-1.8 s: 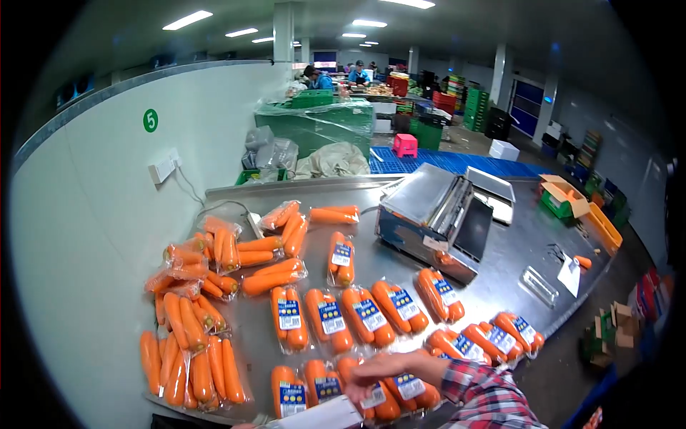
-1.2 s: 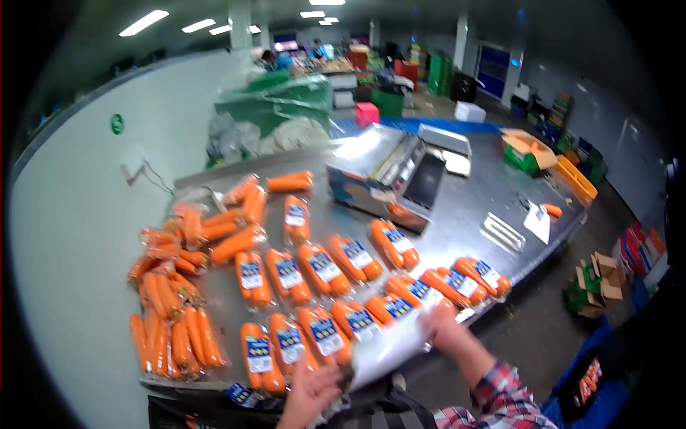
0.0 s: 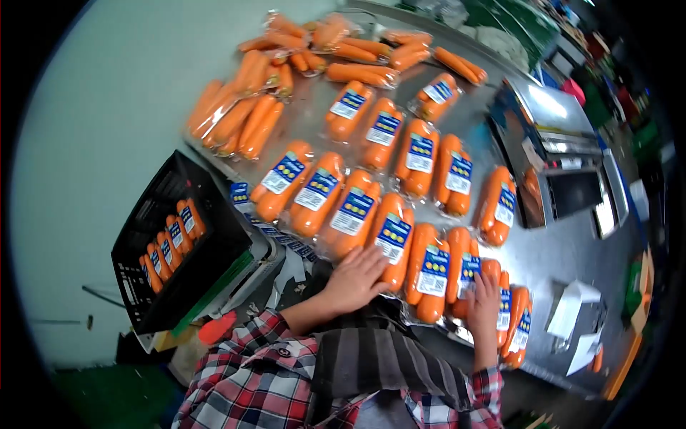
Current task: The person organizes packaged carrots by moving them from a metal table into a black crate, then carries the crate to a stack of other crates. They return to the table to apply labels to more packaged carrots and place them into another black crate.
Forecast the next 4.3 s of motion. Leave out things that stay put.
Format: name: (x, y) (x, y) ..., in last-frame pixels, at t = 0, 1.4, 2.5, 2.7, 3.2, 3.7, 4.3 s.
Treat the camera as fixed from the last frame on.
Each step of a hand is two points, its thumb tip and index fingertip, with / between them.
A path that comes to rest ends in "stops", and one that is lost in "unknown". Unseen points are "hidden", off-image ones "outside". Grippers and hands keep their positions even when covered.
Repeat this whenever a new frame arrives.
labeled carrot pack: (282, 179) (284, 177) (292, 156) (309, 169) (260, 158) (138, 216) (152, 243)
labeled carrot pack: (317, 193) (317, 193) (270, 177) (290, 199) (270, 220) (152, 245) hidden
labeled carrot pack: (352, 213) (352, 213) (308, 205) (320, 215) (326, 225) (160, 222) hidden
labeled carrot pack: (391, 238) (391, 238) (331, 185) (340, 188) (330, 196) (153, 195) (151, 206)
left hand: (385, 284)/(386, 259) (287, 170)/(286, 170) (294, 143)/(304, 150) (297, 164)/(311, 162) (241, 165)/(272, 154) (132, 226)/(143, 218) (162, 225)/(159, 222)
right hand: (469, 293)/(478, 273) (422, 284)/(436, 300) (341, 193)/(350, 205) (359, 194)/(353, 204) (333, 194)/(342, 194) (160, 195)/(169, 190) (172, 204)/(174, 196)

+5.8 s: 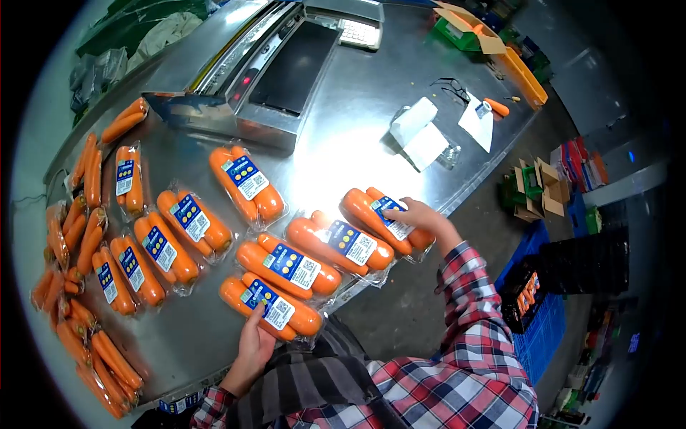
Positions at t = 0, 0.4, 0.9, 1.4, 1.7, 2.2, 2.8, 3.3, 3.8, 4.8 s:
labeled carrot pack: (270, 307) (283, 289) (275, 278) (264, 282) (265, 280) (198, 356) outside outside hidden hidden
labeled carrot pack: (289, 267) (289, 267) (280, 281) (270, 295) (266, 298) (232, 341) outside outside hidden hidden
labeled carrot pack: (341, 243) (341, 243) (327, 280) (309, 246) (303, 255) (257, 299) outside outside hidden hidden
labeled carrot pack: (388, 220) (364, 218) (325, 248) (328, 231) (320, 239) (295, 291) outside outside hidden hidden
labeled carrot pack: (194, 222) (194, 222) (194, 222) (194, 222) (194, 222) (194, 222) (194, 222) (194, 222) (194, 222) (173, 216)
left hand: (259, 305)/(265, 298) (273, 290)/(274, 280) (263, 281)/(266, 269) (242, 287)/(258, 267) (250, 285)/(261, 263) (184, 380)/(186, 339) outside outside outside (111, 286)/(102, 279)
right hand: (385, 213)/(394, 210) (367, 210)/(359, 211) (336, 235)/(327, 248) (340, 220)/(327, 232) (329, 227)/(319, 238) (260, 297)/(256, 280) outside outside outside (166, 220)/(173, 192)

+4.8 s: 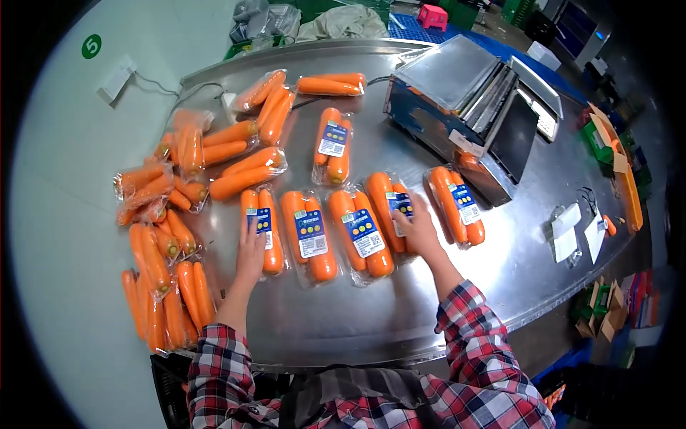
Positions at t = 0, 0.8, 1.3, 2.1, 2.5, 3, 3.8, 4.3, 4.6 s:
labeled carrot pack: (263, 228) (306, 235) (308, 237) (187, 397) outside (201, 419) (196, 423) outside outside
labeled carrot pack: (310, 235) (300, 277) (282, 323) (251, 410) outside (227, 421) hidden hidden hidden
labeled carrot pack: (360, 233) (368, 267) (366, 270) (254, 388) (219, 418) (215, 419) (215, 419) (215, 419) hidden
labeled carrot pack: (393, 211) (349, 219) (343, 218) (216, 362) (182, 410) (188, 403) (185, 405) (180, 414) (179, 416)
left hand: (262, 234)/(248, 219) (303, 229)/(286, 222) (306, 243)/(301, 229) outside/(166, 391) outside outside (204, 426)/(199, 423) outside outside
right hand: (396, 213)/(407, 191) (352, 228)/(367, 220) (355, 218)/(351, 225) (223, 388)/(224, 333) (188, 416)/(189, 404) (197, 407)/(190, 390) (198, 419)/(191, 396) (189, 426)/(187, 409) (188, 428)/(188, 414)

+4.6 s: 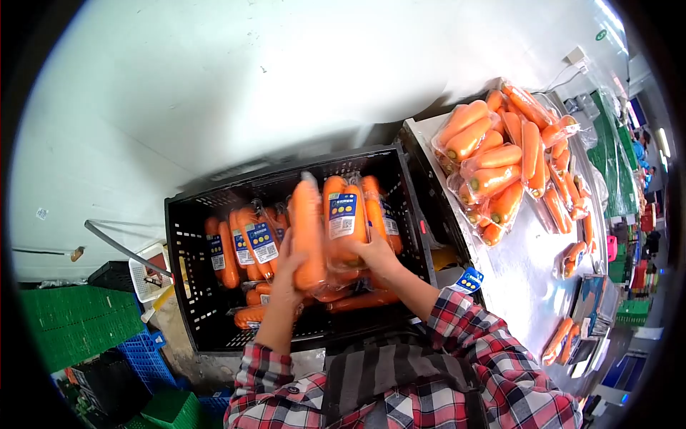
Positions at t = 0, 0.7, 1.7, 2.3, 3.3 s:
black plastic crate: (298, 252) (298, 252) (298, 252) (298, 252) (312, 279)
labeled carrot pack: (344, 218) (431, 270) hidden hidden hidden
labeled carrot pack: (557, 341) (557, 341) (552, 339) (540, 323) outside
labeled carrot pack: (572, 260) (572, 260) (566, 261) (515, 326) outside
left hand: (300, 256)/(293, 233) (268, 258)/(237, 249) (572, 267)/(566, 252) (521, 340)/(513, 314) (206, 358)/(182, 346)
right hand: (341, 244)/(347, 228) (453, 284)/(442, 276) (547, 349)/(549, 347) (536, 338)/(538, 330) (443, 307)/(453, 286)

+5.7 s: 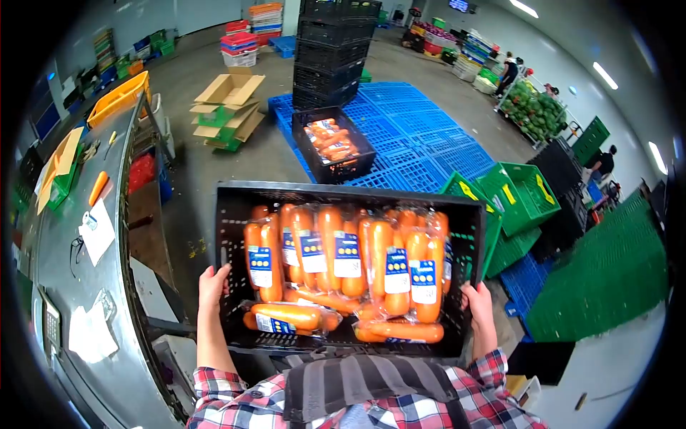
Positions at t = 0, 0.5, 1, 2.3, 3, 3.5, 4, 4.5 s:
black plastic crate: (348, 273) (329, 216) (331, 200) (379, 135) (389, 140) (379, 171) (374, 167) (370, 169)
left hand: (233, 239)/(229, 246) (232, 260)/(230, 267) (252, 203)/(249, 208) (352, 126)/(346, 129) (356, 116)/(349, 120) (345, 123)/(342, 115) (337, 144)/(336, 149) (339, 144)/(327, 152)
right hand: (442, 263)/(444, 264) (412, 220)/(413, 220) (406, 216)/(406, 217) (405, 210)/(404, 211) (407, 198)/(405, 204) (397, 178)/(402, 180) (355, 172)/(354, 173) (346, 169)/(351, 171)

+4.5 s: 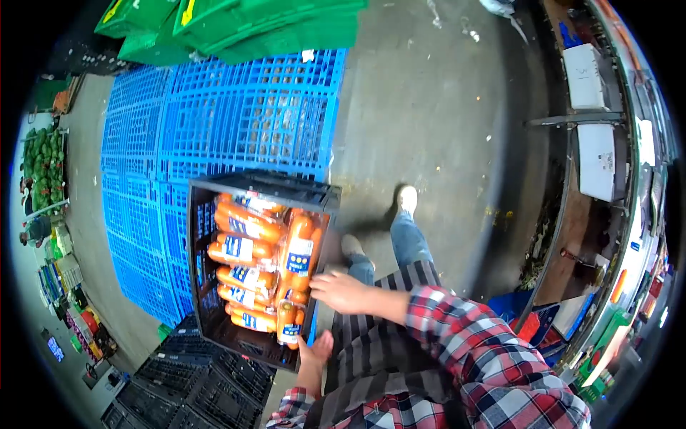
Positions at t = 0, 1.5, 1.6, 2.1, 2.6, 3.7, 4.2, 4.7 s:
black plastic crate: (260, 268) hidden hidden hidden (229, 236) stops
left hand: (295, 334)/(319, 331) outside outside outside outside outside outside outside
right hand: (329, 299)/(322, 292) outside outside outside outside outside unknown

